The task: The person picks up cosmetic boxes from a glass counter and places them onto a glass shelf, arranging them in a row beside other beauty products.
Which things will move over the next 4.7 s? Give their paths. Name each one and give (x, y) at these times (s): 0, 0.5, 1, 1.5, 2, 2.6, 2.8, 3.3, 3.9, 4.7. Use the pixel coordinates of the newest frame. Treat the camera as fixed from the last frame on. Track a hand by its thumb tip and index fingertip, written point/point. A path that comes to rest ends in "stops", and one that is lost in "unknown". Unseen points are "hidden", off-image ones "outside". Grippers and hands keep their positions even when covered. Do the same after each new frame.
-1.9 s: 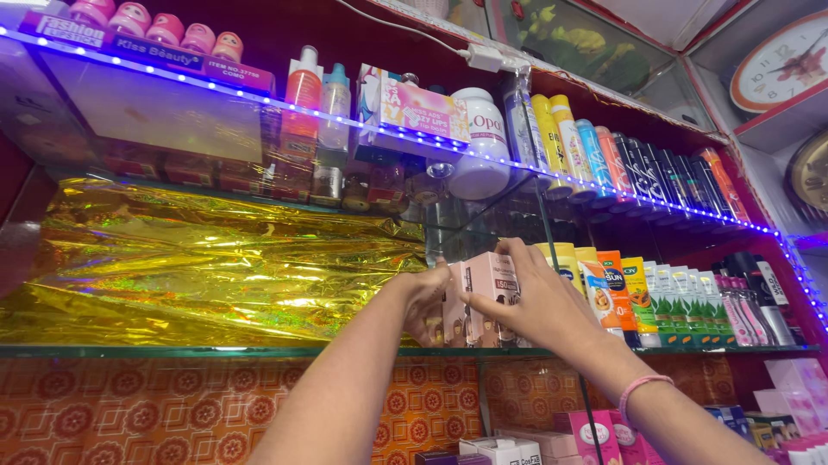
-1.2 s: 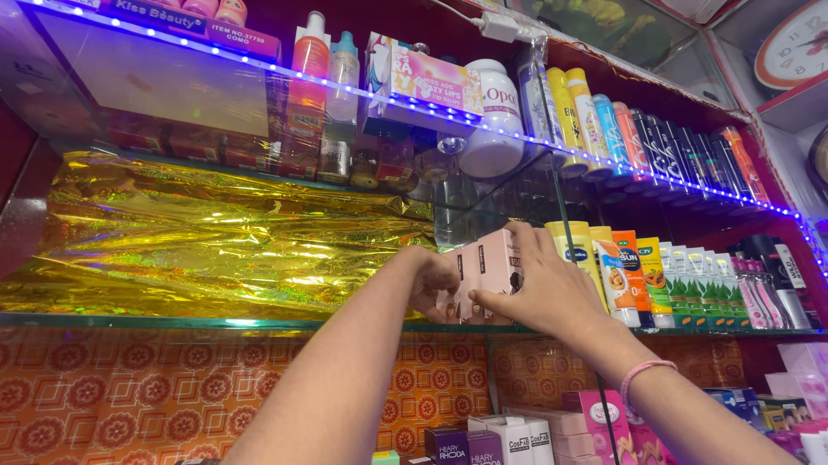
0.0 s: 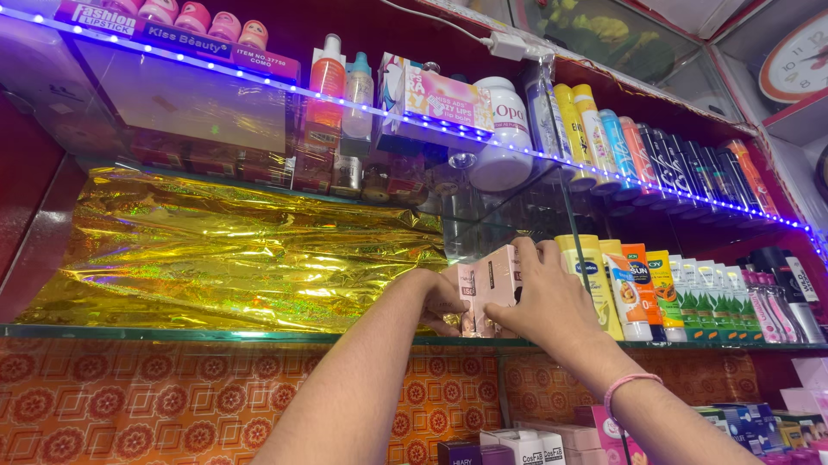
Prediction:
left hand: (466, 311)/(467, 310) (474, 276)/(460, 267) (613, 268)/(600, 250) unknown
right hand: (490, 308)/(518, 242) (500, 314)/(519, 240) (597, 338)/(621, 248) unknown

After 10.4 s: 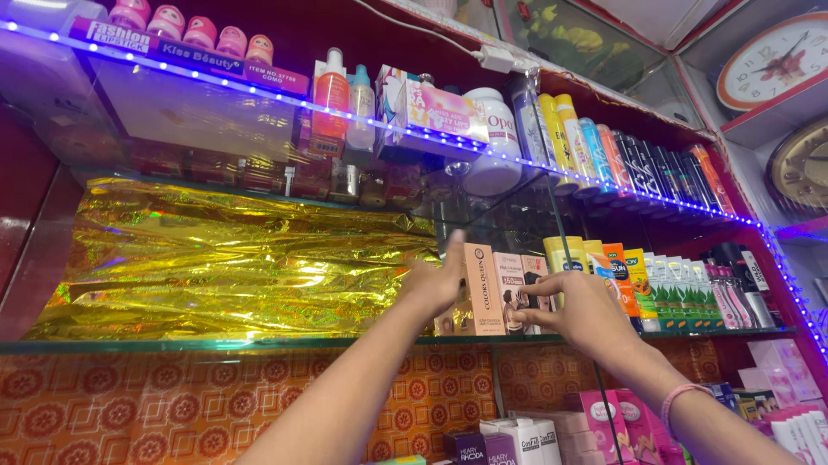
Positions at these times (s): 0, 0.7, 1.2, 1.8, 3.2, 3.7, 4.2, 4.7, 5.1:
peach Colors Queen box: (483, 289) (474, 291) (463, 283) stops
left hand: (464, 237)/(414, 261) (440, 214)/(468, 263) (526, 221)/(492, 226) unknown
right hand: (514, 315)/(528, 290) (508, 286)/(521, 271) (550, 293)/(556, 269) unknown

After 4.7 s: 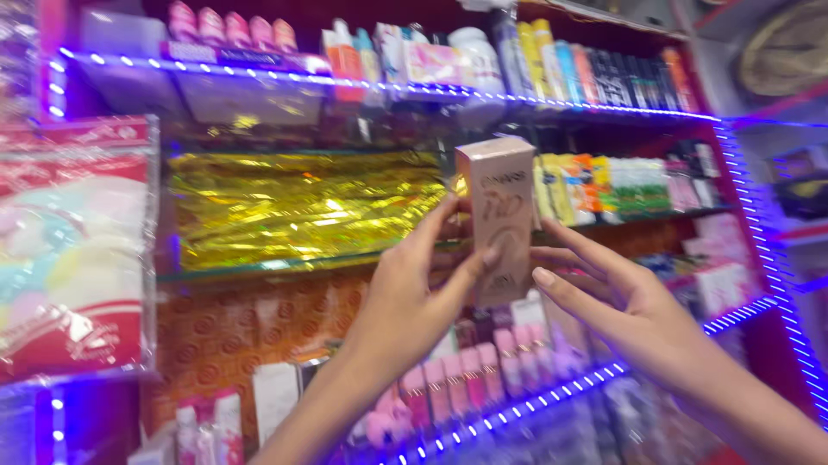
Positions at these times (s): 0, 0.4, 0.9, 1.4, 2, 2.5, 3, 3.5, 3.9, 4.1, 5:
light pink MARS HD box: (497, 220) (434, 157) (436, 193) (444, 196) (474, 212) stops
left hand: (489, 256)/(473, 207) (423, 182)/(406, 161) (426, 205)/(414, 202) (431, 213)/(423, 207) (448, 197)/(404, 173) (576, 187)/(579, 186) outside unknown
right hand: (548, 288)/(541, 229) (473, 220)/(470, 205) (461, 220)/(458, 217) (468, 221)/(464, 222) (477, 226)/(473, 217) (605, 211)/(600, 195) outside unknown

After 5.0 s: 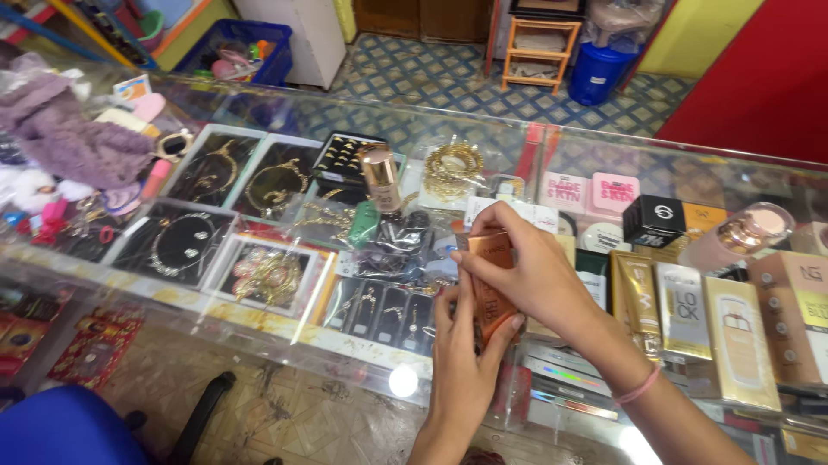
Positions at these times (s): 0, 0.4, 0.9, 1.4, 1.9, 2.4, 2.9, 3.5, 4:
copper Miracle BB box: (490, 287) (440, 300) outside hidden hidden hidden hidden hidden hidden
left hand: (518, 322)/(462, 265) (479, 343)/(396, 260) outside unknown
right hand: (457, 260)/(480, 233) (433, 248)/(426, 212) outside unknown

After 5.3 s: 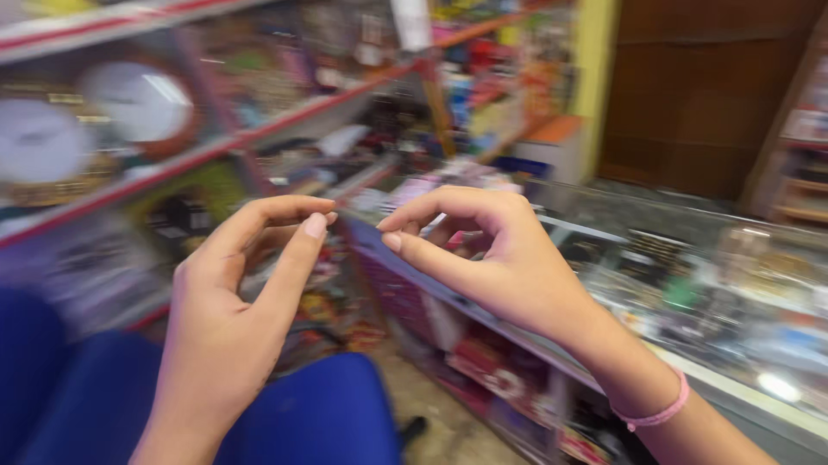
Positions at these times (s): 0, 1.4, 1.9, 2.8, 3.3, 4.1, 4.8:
pale gold Glam21 box: hidden (762, 376) (777, 360) outside hidden hidden hidden
left hand: (318, 228)/(326, 210) (787, 405)/(732, 371) (783, 382)/(739, 352) (401, 446)/(397, 418) unknown
right hand: (400, 244)/(390, 235) (818, 349)/(823, 316) (783, 359)/(776, 333) outside/(418, 448) unknown

